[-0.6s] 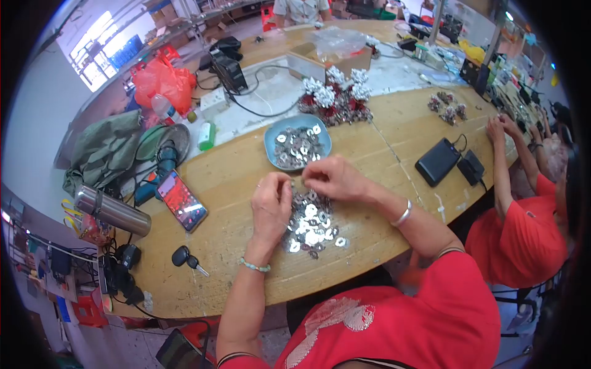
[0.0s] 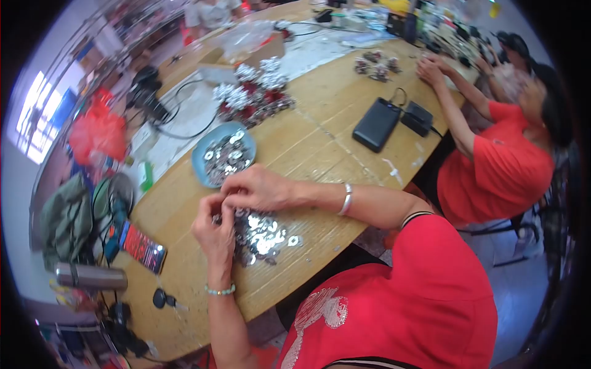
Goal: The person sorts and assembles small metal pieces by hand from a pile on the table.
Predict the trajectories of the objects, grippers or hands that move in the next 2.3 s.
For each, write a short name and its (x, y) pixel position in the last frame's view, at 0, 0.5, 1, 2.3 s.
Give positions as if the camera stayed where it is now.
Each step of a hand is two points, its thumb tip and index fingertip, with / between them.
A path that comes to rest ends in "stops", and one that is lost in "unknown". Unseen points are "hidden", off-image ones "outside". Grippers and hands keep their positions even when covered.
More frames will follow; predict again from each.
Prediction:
small metal clasp piece: (224, 196) (231, 195) (232, 164) hidden
right hand: (229, 200)/(226, 193) (236, 191)/(233, 192) (235, 164)/(231, 161) (248, 196)/(247, 190)

